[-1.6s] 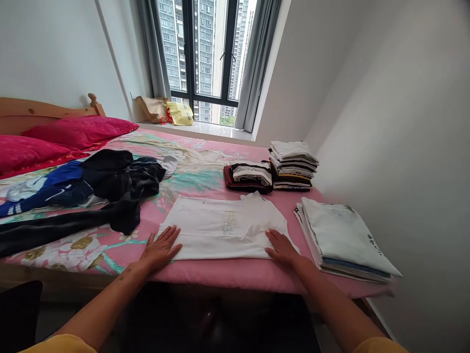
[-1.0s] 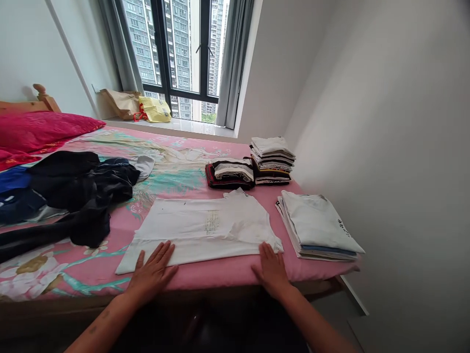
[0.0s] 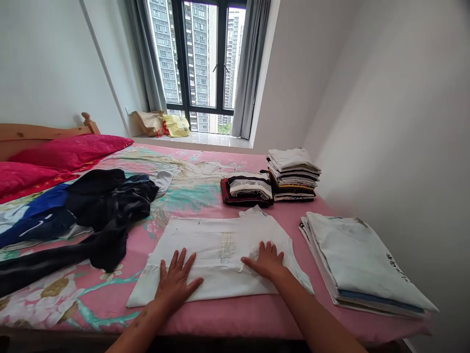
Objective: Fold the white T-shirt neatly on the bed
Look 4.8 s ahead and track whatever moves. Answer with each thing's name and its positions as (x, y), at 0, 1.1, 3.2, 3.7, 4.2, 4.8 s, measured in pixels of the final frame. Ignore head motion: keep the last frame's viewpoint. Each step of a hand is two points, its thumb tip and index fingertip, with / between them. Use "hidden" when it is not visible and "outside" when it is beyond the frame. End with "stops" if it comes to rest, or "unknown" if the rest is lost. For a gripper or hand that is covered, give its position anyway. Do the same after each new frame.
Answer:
white T-shirt with black lettering: (219, 253) (219, 253) (208, 259) (210, 264) (200, 265) (207, 269)
right hand: (244, 260)/(262, 242) (243, 257)/(261, 242) (275, 229)/(278, 227) (283, 257)/(285, 260) (219, 254)/(216, 251) (164, 260)/(163, 260)

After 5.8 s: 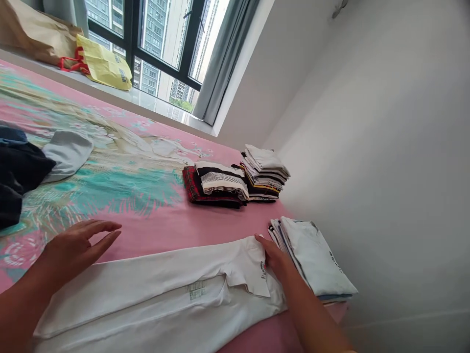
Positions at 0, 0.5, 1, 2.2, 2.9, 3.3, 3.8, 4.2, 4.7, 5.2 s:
white T-shirt with black lettering: (176, 294) (188, 292) (198, 282) (210, 305) (217, 302) (217, 285) (226, 274) (231, 279) (224, 286) (209, 311)
left hand: (117, 232)/(120, 229) (201, 240)/(202, 240) (244, 260)/(245, 247) (242, 296)/(239, 276) (273, 277)/(272, 260) (275, 248)/(270, 240) (265, 232)/(260, 234) (273, 249)/(273, 242) (277, 254)/(275, 244) (291, 315)/(278, 283)
right hand: (256, 236)/(253, 243) (259, 236)/(255, 240) (276, 236)/(270, 234) (305, 307)/(305, 293) (311, 307)/(308, 292) (311, 306)/(309, 292) (309, 306)/(308, 290) (306, 307)/(307, 299) (308, 302)/(306, 295) (305, 318)/(297, 305)

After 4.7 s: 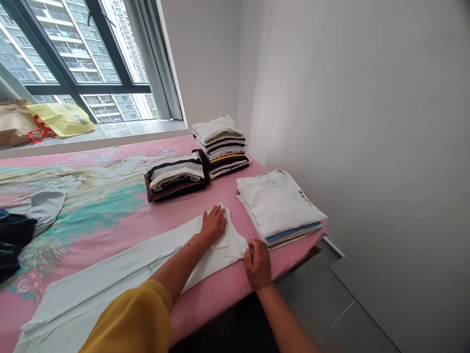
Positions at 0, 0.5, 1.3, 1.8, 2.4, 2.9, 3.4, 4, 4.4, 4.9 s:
white T-shirt with black lettering: (154, 267) (163, 285) (157, 289) (153, 288) (151, 289) (162, 276) (196, 250) (198, 245) (198, 248) (194, 251)
left hand: (224, 220)/(226, 211) (208, 269)/(202, 247) (20, 344)/outside (17, 336)/(29, 350) (16, 340)/outside (61, 287)/(73, 286) (225, 227)/(226, 231) (226, 219)/(220, 215) (231, 237)/(225, 222) (246, 251)/(238, 231)
right hand: (248, 250)/(246, 244) (244, 263)/(246, 254) (243, 265)/(245, 258) (242, 263)/(244, 256) (243, 262)/(245, 255) (246, 256)/(247, 250) (250, 251)/(249, 246) (252, 250)/(250, 245) (254, 251)/(251, 243) (251, 253)/(249, 246)

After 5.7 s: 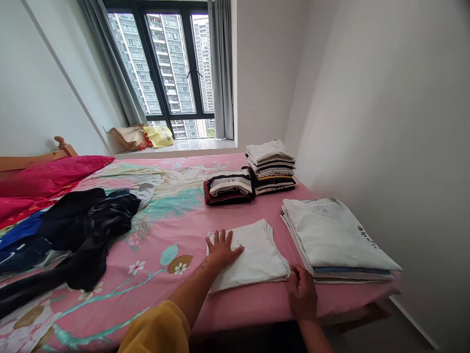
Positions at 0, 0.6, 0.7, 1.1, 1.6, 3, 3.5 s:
white T-shirt with black lettering: (248, 255) (246, 255) (245, 255) (246, 253) (228, 211) (196, 272) (192, 278)
left hand: (241, 247)/(230, 232) (214, 254)/(213, 259) (216, 255)/(214, 258) (221, 244)/(227, 248) (223, 184)/(219, 188) (161, 312)/(157, 321) (157, 325)/(146, 339)
right hand: (293, 273)/(293, 266) (294, 273)/(293, 266) (294, 272)/(293, 265) (294, 271)/(293, 265) (295, 271)/(293, 265) (231, 294)/(234, 303) (226, 302)/(233, 315)

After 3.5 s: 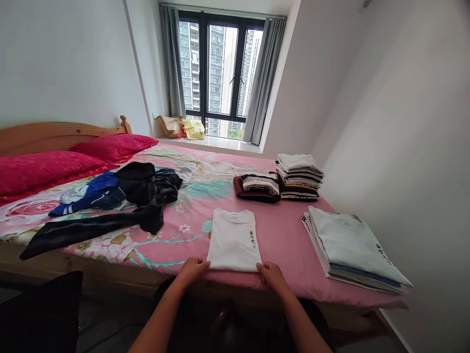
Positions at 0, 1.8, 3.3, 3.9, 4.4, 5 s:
white T-shirt with black lettering: (234, 240) (234, 252) (235, 253) (235, 253) (236, 260) (238, 255)
left hand: (209, 263)/(202, 269) (214, 232)/(207, 239) (210, 281)/(203, 292) (216, 278)/(210, 281) (219, 291)/(220, 283) (225, 259)/(225, 258)
right hand: (258, 263)/(262, 274) (257, 235)/(261, 242) (262, 281)/(262, 290) (258, 287)/(255, 289) (260, 281)/(258, 283) (266, 270)/(265, 260)

